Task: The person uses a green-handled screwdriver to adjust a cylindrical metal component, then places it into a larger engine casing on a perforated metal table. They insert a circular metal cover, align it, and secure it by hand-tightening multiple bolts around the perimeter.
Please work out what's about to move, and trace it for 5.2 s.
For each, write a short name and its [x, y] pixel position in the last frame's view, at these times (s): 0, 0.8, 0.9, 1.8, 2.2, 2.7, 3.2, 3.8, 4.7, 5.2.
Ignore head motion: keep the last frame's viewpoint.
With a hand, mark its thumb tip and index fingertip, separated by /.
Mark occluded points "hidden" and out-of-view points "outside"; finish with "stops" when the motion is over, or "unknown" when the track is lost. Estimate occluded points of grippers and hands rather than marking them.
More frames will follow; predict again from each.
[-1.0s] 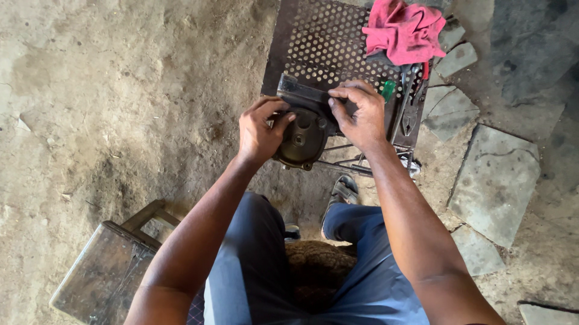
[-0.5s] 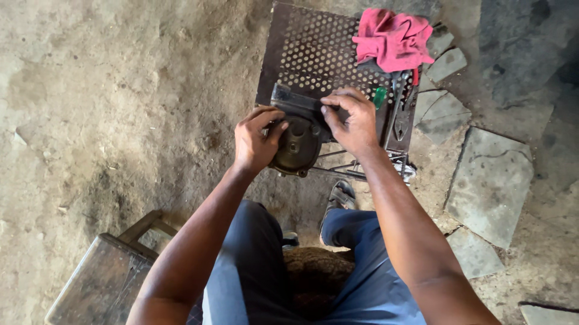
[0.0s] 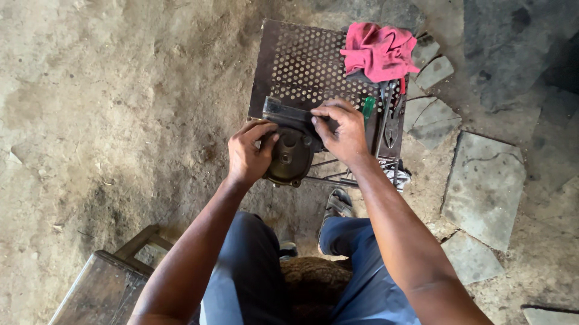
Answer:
small metal bolt: hidden hidden hidden hidden [356, 107] [304, 182] [294, 182] stops
right hand: [316, 118]/[315, 111] [316, 118]/[315, 112] [318, 116]/[317, 110] [336, 104]/[343, 101] [358, 113]/[361, 107] [306, 188]/[305, 179] [294, 184]/[302, 178] [292, 185]/[300, 179] [295, 190]/[299, 181] [296, 189]/[299, 179]

